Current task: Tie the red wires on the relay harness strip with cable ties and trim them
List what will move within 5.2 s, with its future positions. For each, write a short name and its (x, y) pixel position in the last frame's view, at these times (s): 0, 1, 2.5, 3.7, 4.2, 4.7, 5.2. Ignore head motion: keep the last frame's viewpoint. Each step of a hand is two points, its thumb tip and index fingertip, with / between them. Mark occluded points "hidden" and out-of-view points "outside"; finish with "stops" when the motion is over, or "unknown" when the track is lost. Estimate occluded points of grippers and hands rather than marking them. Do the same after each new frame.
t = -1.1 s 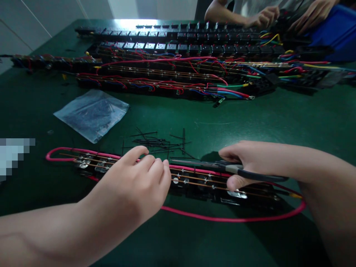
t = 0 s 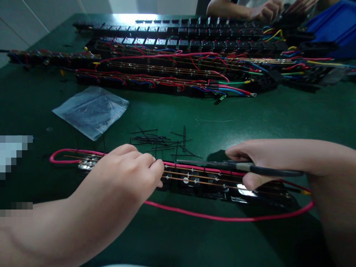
relay harness strip with red wires: (185, 182) (187, 182) (187, 182) (190, 187) (193, 187) (199, 188) (200, 188)
scissors with grey-black handles: (236, 166) (234, 166) (233, 167) (225, 173) (225, 174) (227, 174) (225, 172)
left hand: (154, 172)/(154, 175) (160, 172)/(156, 173) (157, 176)/(156, 172) (151, 182)/(151, 187) (140, 176)/(147, 184) (151, 176)/(153, 184) (156, 177)/(153, 184)
right hand: (237, 187)/(236, 172) (236, 188)/(233, 174) (236, 190)/(235, 174) (227, 204)/(217, 167) (225, 207)/(222, 173) (228, 203)/(223, 173) (225, 200)/(221, 170)

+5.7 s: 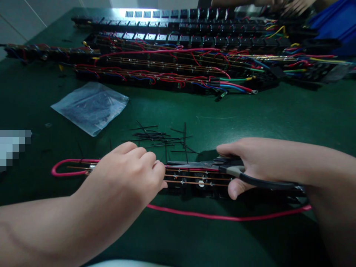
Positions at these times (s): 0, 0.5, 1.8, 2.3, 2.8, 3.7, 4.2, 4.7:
relay harness strip with red wires: (201, 184) (201, 184) hidden (214, 185) (214, 185) (223, 187) stops
scissors with grey-black handles: (225, 168) (225, 167) (230, 162) (228, 165) (225, 168) (223, 168) stops
right hand: (224, 197)/(221, 167) (223, 194)/(219, 165) (235, 186)/(225, 169) unknown

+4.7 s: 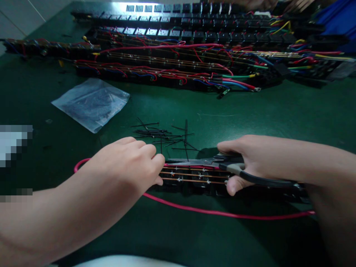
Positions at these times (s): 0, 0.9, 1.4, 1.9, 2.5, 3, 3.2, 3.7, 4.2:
relay harness strip with red wires: (224, 183) (224, 183) (223, 183) (226, 182) (230, 180) (252, 188) (253, 189) (256, 192) (256, 192)
right hand: (224, 193)/(217, 162) (224, 193)/(219, 162) (220, 189)/(229, 167) (228, 186)/(224, 166) (231, 190)/(222, 163) (230, 193)/(223, 164) (230, 193)/(222, 163) (225, 198)/(224, 169) (221, 196)/(223, 168)

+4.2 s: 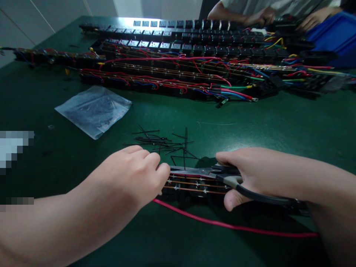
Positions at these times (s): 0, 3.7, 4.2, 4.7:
relay harness strip with red wires: (256, 204) hidden hidden (284, 210)
right hand: (221, 208)/(223, 177) (224, 206)/(218, 175) (223, 201)/(226, 179) (229, 209)/(222, 176)

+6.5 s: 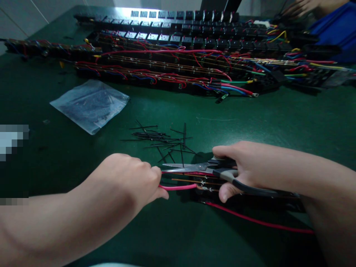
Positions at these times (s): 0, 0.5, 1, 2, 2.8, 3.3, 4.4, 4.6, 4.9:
relay harness strip with red wires: (284, 202) (284, 203) (284, 204) (281, 201) (277, 196) (265, 201) (206, 178) (194, 178) (192, 188)
scissors with grey-black handles: (217, 171) (217, 170) (217, 171) (217, 170) (229, 126) (219, 129) stops
left hand: (164, 182)/(147, 179) (162, 185)/(148, 179) (163, 188)/(147, 182) (154, 183)/(148, 184) (117, 170)/(103, 176) (170, 175)/(169, 163) (156, 212)/(156, 212) (137, 205)/(140, 204) (193, 232)/(213, 186)
right hand: (215, 199)/(214, 168) (215, 198)/(214, 167) (216, 199)/(214, 167) (214, 193)/(224, 173) (235, 135)/(240, 133) (227, 133)/(228, 132) (188, 182)/(183, 162) (175, 179)/(173, 157) (206, 146)/(206, 156)

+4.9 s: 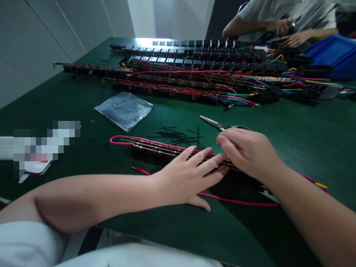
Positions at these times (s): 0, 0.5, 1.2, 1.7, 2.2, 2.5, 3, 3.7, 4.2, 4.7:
relay harness strip with red wires: (211, 165) (208, 167) (181, 164) (162, 162) (160, 157) stops
left hand: (211, 206)/(226, 169) (204, 172)/(212, 153) (207, 174)/(205, 156) (187, 165)/(185, 159) (196, 168)/(187, 160) (197, 168)/(186, 159) (196, 168)/(185, 159) (195, 166)/(204, 147) (195, 165)/(209, 146) (197, 167)/(207, 148)
right hand: (220, 138)/(219, 148) (231, 149)/(245, 155) (215, 148)/(219, 154) (213, 146)/(213, 148) (211, 150)/(210, 145) (210, 151)/(212, 151) (211, 148)/(212, 150) (211, 144)/(213, 147) (210, 145)/(211, 148) (211, 151)/(211, 148)

